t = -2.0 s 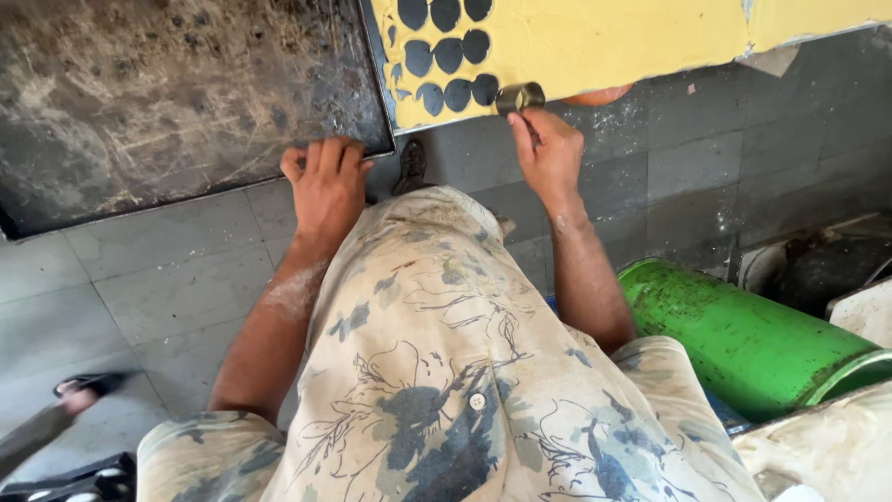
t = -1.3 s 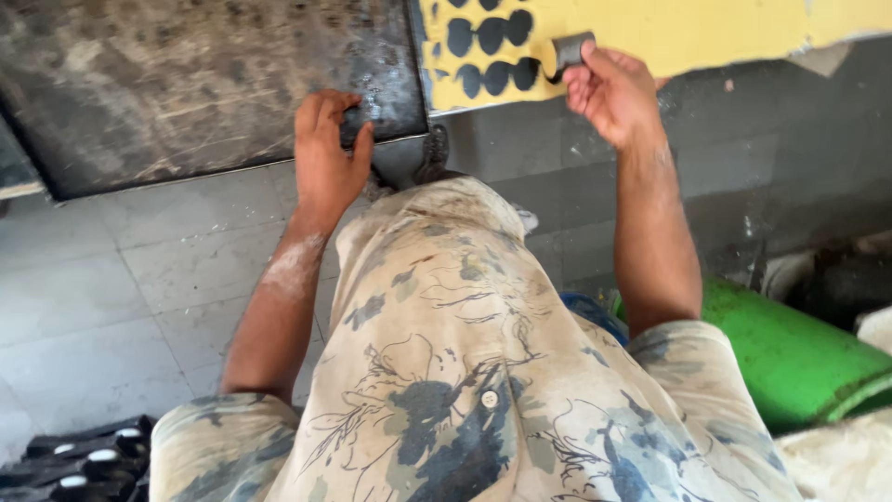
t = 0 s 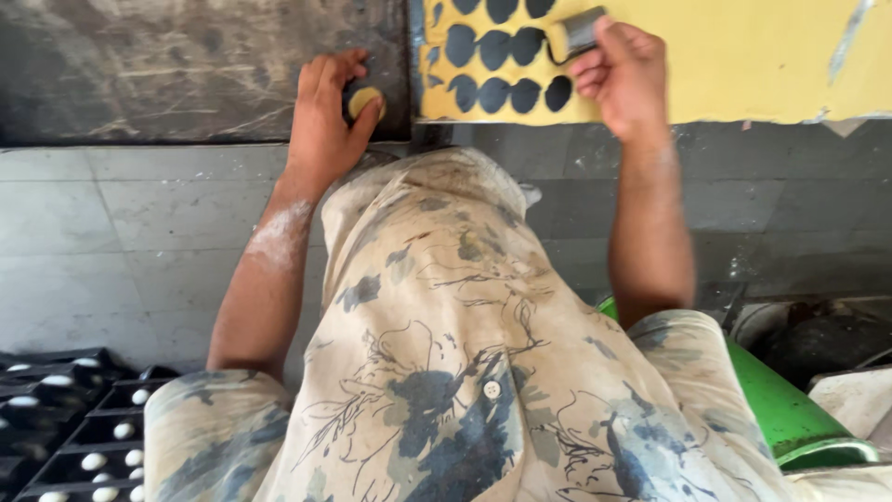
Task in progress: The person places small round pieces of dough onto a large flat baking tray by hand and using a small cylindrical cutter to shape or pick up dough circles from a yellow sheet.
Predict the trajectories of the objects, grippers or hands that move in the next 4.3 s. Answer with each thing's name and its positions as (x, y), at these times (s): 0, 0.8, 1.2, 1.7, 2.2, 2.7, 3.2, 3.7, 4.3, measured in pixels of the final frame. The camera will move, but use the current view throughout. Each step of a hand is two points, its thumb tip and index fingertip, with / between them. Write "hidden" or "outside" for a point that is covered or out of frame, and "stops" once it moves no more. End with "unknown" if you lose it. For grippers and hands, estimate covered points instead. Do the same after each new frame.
metal cylindrical dough cutter: (578, 33) (574, 47) (571, 32) (395, 38) (517, 86) (509, 80) hidden hidden (445, 73)
round dough piece: (367, 103) (367, 103) (367, 103) (367, 103) (367, 103) (357, 116) (342, 137) (290, 142) (290, 142)
round dough piece: hidden (386, 93) (356, 93) (278, 98) stops
round dough piece: hidden hidden hidden (297, 46) (254, 65) (269, 42) stops
left hand: (372, 99)/(363, 55) (391, 100)/(395, 71) (384, 94)/(384, 63) (350, 56)/(342, 5) (351, 82)/(337, 41) (359, 149)/(360, 127) (359, 143)/(361, 117) (344, 134)/(335, 105) (352, 140)/(350, 111)
right hand: (599, 24)/(583, 40) (565, 62)/(566, 73) (597, 14)/(585, 28) (406, 79)/(419, 65) (507, 113)/(519, 108) (504, 108)/(516, 104) (558, 4)/(564, 28) outside (437, 96)/(448, 86)

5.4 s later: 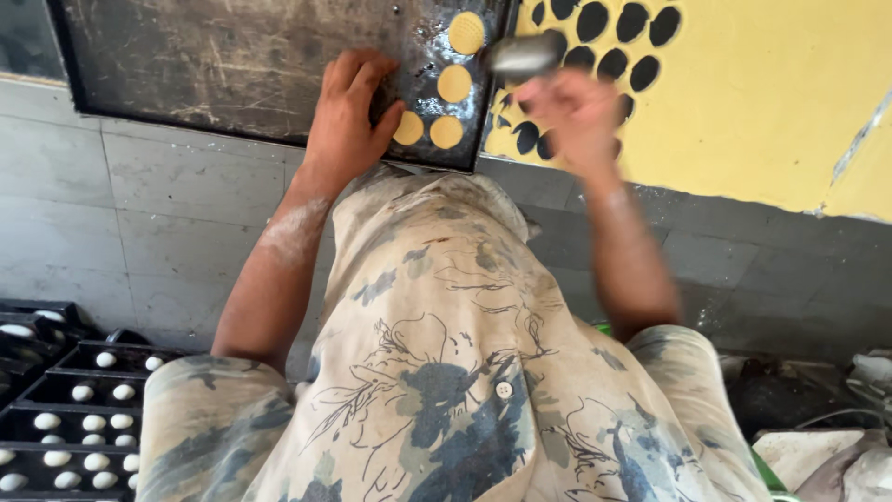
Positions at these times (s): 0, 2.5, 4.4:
metal cylindrical dough cutter: (527, 54) outside hidden
left hand: (397, 108)/(392, 64) (382, 65)/(391, 11) (375, 38)/outside
right hand: (530, 81)/(530, 94) (624, 0)/outside unknown

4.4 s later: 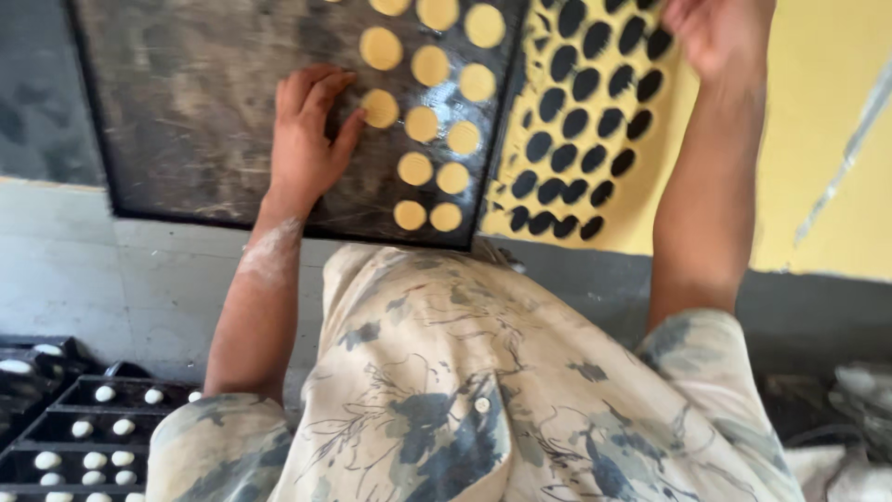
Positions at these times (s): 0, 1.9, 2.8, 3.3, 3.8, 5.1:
metal cylindrical dough cutter: hidden hidden (497, 43) hidden hidden (556, 164)
round dough piece: hidden hidden (251, 34) (270, 34) (219, 20) (219, 20)
left hand: (361, 111)/(348, 71) (275, 55)/(267, 9) (265, 52)/(256, 22) (269, 60)/(270, 24) (283, 86)/(268, 47) (288, 104)/(288, 73)

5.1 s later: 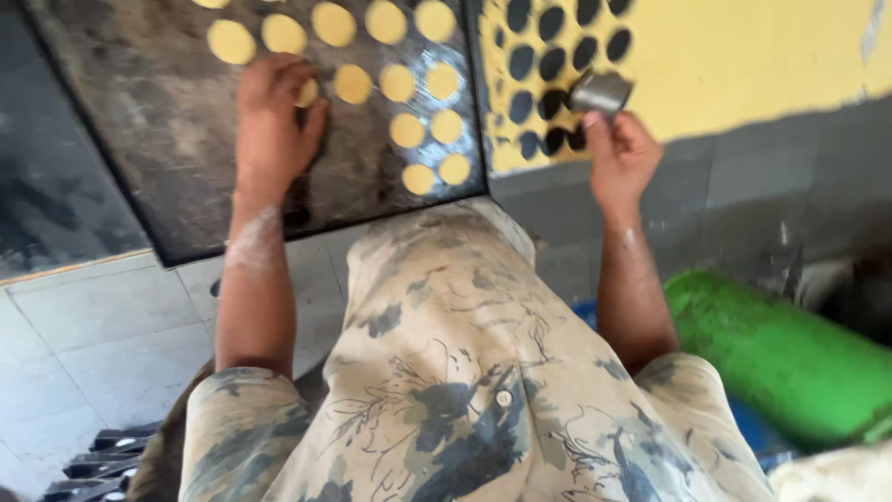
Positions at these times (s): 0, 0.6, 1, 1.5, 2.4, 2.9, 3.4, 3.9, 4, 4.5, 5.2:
metal cylindrical dough cutter: (601, 93) (647, 110) (638, 101) (623, 88) (626, 78) (666, 42) (483, 92) (611, 51) (679, 32) (689, 13) (477, 80)
round dough piece: (305, 91) (327, 66) stops
round dough piece: hidden hidden hidden (599, 92) (400, 147) (390, 143) (398, 166) stops
round dough piece: hidden hidden hidden hidden hidden hidden hidden (406, 110) (408, 111) (409, 112) (390, 121)
round dough piece: hidden hidden hidden hidden hidden hidden hidden hidden hidden (670, 17) (368, 125)
left hand: (317, 106)/(311, 73) (459, 113)/(464, 81) (452, 123)/(457, 97) (402, 145)/(392, 120) (409, 155)/(410, 133) (411, 150)/(407, 125) (394, 131)/(383, 91) (407, 118)/(406, 94) (405, 121)/(410, 100) (402, 125)/(398, 97) (371, 142)/(369, 100)
right hand: (591, 117)/(592, 122) (641, 127)/(639, 128) (630, 117)/(636, 118) (638, 92)/(633, 93) (619, 99)/(628, 101) (656, 56)/(653, 68) (491, 128)/(494, 117) (599, 76)/(607, 78) (664, 47)/(660, 56) (704, 6)/(692, 22) (467, 111)/(482, 102)

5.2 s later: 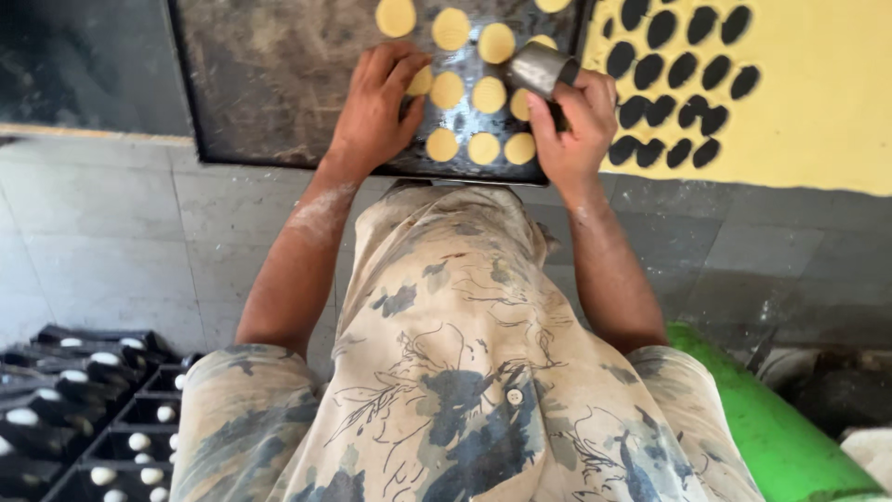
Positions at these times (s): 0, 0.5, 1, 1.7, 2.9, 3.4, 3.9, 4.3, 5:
metal cylindrical dough cutter: (541, 68) (745, 74) (645, 86) (499, 104) hidden (553, 68) (390, 30) (548, 83) (544, 54)
round dough piece: (418, 81) (422, 65) (409, 75) (386, 75) stops
round dough piece: hidden hidden hidden (396, 109) (400, 128) (385, 122) stops
round dough piece: hidden hidden hidden hidden hidden (524, 72) (332, 32) (346, 44) (334, 4)
left hand: (413, 103)/(425, 58) (408, 83)/(414, 52) (400, 86)/(404, 60) (405, 132)/(410, 92) (408, 139)/(390, 100) (333, 89)/(298, 44) (338, 52)/(319, 2) (348, 61)/(348, 36) (352, 70)/(342, 15)
right hand: (520, 97)/(540, 92) (732, 78)/(726, 84) unknown

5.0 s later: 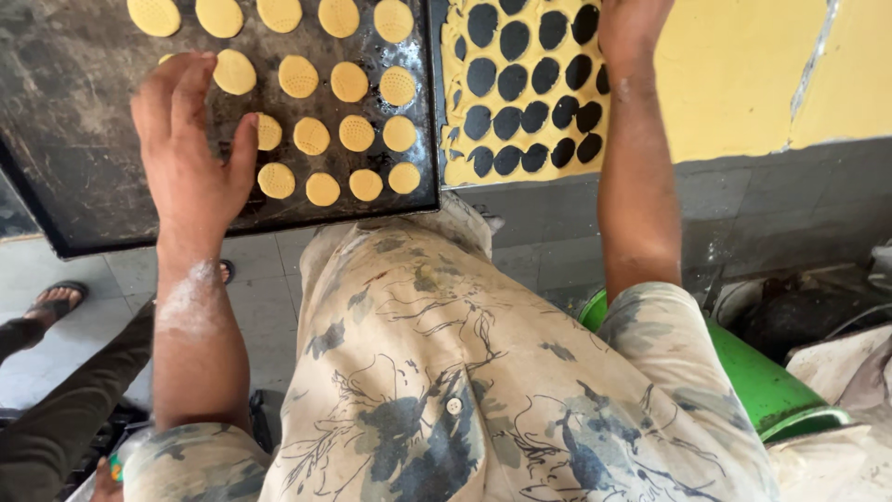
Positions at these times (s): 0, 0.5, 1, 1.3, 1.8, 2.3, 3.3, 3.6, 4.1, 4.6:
metal cylindrical dough cutter: (445, 66) (438, 45) (330, 100) (440, 69) hidden hidden (462, 107) (469, 117) stops
round dough piece: (276, 180) (276, 180) (276, 180) (276, 180) (276, 180) (276, 180) (276, 180) (276, 180) (323, 156) hidden
round dough piece: hidden (403, 55) (206, 145) (225, 136) (228, 121) (229, 110) stops
round dough piece: hidden hidden hidden hidden hidden hidden (294, 149) (285, 158) (266, 155) (266, 155)
left hand: (241, 122)/(209, 70) (213, 143)/(178, 100) (242, 147)/(221, 110) (243, 138)/(239, 110) (236, 133)/(223, 104) (219, 135)/(195, 114) (306, 160)/(294, 132) (302, 169)/(292, 140) (343, 163)/(340, 134) (343, 163)/(342, 143)

